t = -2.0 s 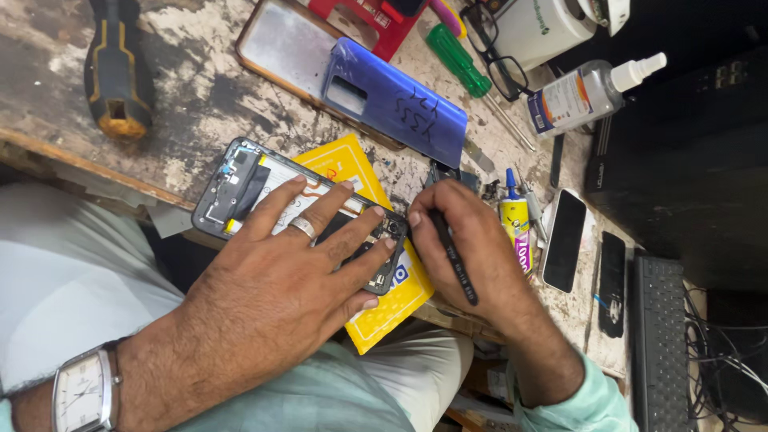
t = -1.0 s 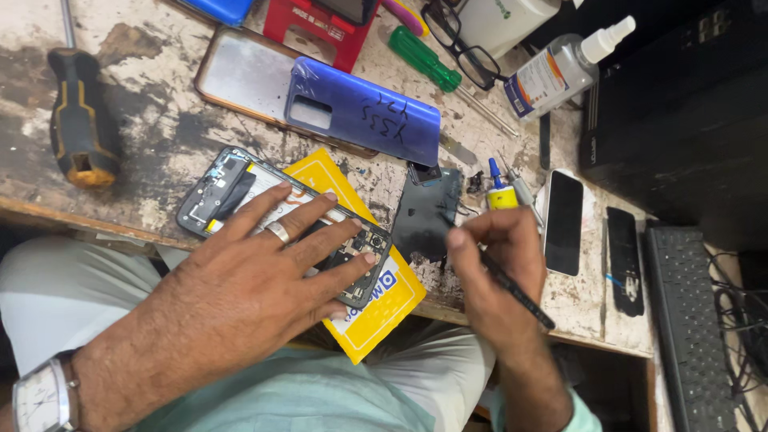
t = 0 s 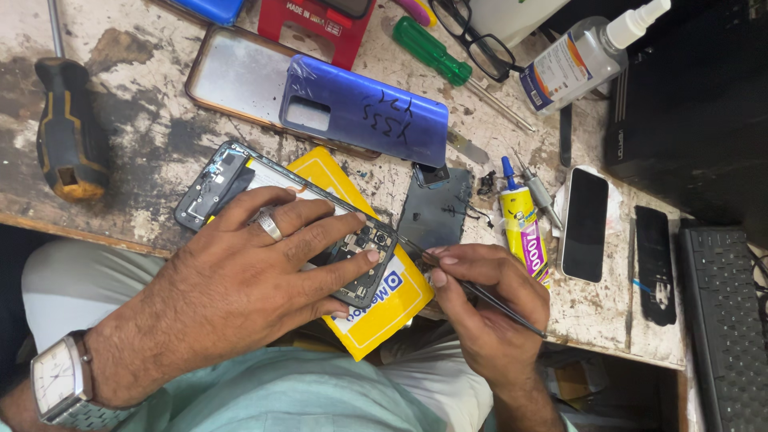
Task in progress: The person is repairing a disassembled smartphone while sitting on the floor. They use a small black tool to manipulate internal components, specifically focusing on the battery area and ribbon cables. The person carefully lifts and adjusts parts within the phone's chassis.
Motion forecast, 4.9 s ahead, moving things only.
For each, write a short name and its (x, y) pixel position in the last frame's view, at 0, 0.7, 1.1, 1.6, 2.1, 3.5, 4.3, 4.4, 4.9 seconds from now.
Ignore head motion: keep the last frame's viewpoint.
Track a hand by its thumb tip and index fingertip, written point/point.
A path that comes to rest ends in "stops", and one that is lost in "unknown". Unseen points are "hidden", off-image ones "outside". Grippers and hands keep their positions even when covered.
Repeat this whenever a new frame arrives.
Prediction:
thin black pry tool: (475, 289) (470, 283) (452, 291) (442, 260) (518, 294) (473, 322) (663, 210) (683, 198) (647, 220)
disassembled smartphone: (286, 223) (283, 226) (283, 227) (304, 228) (315, 222) (301, 221) (267, 232) (263, 231) (313, 232)
flat yellow box: (341, 254) (341, 254) (341, 254) (325, 239) (328, 235) (311, 234) stops
white tissue: (587, 212) (587, 212) (587, 212) (587, 212) (587, 212) (587, 212) (587, 212) (587, 212) (677, 197)
left hand: (339, 321)/(368, 256) (339, 321)/(364, 255) (330, 321)/(357, 238) (320, 321)/(368, 241) (343, 322)/(372, 249) (370, 320)/(366, 248) (308, 291)/(327, 251) (311, 290)/(324, 242) (382, 336)/(389, 259)
right hand: (437, 275)/(450, 269) (432, 267)/(440, 264) (429, 290)/(435, 274) (411, 272)/(419, 248) (499, 278)/(493, 241) (432, 289)/(447, 288) (693, 202)/(658, 192) (656, 184)/(649, 172) (688, 186)/(711, 178)

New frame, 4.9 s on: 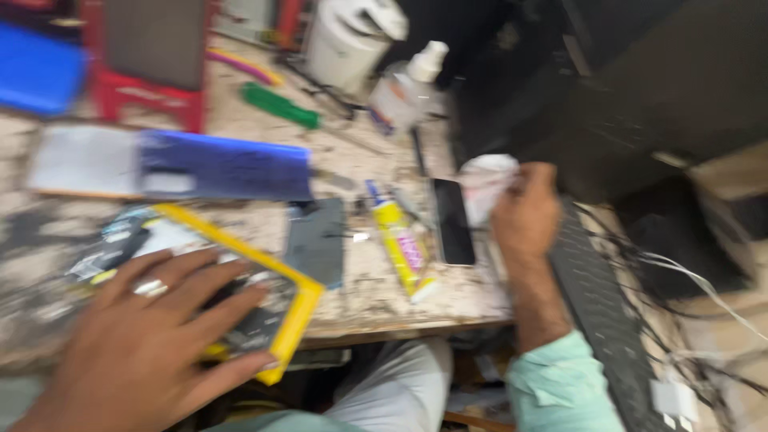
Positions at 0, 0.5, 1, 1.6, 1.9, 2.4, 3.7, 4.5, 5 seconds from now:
thin black pry tool: (473, 206) (442, 229) (398, 262) (345, 305) (348, 317) (343, 316) (345, 313) (339, 307) (348, 302)
disassembled smartphone: (186, 282) (164, 275) stops
white tissue: (486, 185) (193, 362) hidden hidden hidden hidden hidden hidden hidden
left hand: (269, 361)/(262, 286) (217, 375)/(198, 283) outside (146, 402)/(126, 337) (241, 348)/(229, 288) (247, 342)/(234, 290) (248, 335)/(234, 286) stops
right hand: (502, 177)/(514, 167) (312, 333)/(342, 277) (400, 239)/(363, 240) (305, 291)/(316, 285) (308, 302)/(319, 296) (304, 298)/(316, 295) (308, 297)/(317, 291) (301, 292)/(311, 287) (307, 291)/(320, 288)

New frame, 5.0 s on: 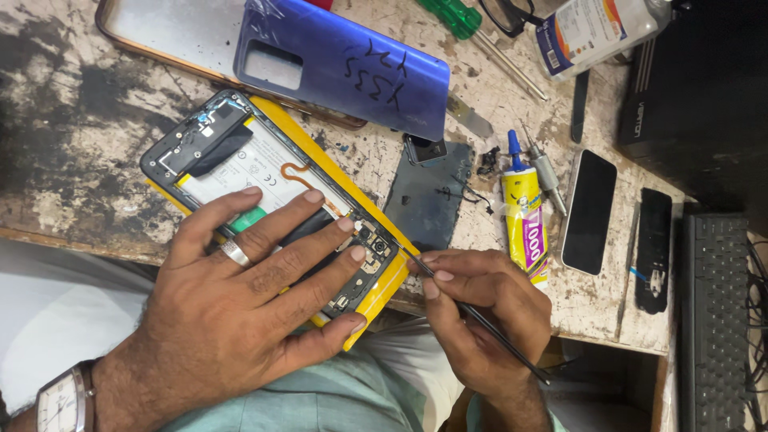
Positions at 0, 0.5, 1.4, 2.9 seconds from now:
thin black pry tool: (478, 317) (472, 309) (474, 318) (480, 266)
left hand: (356, 322)/(350, 259) (349, 318)/(346, 257) (349, 322)/(344, 259) (341, 326)/(342, 265)
right hand: (427, 279)/(445, 286) (418, 271)/(432, 273) (421, 275)/(434, 279) (415, 247)/(426, 247)

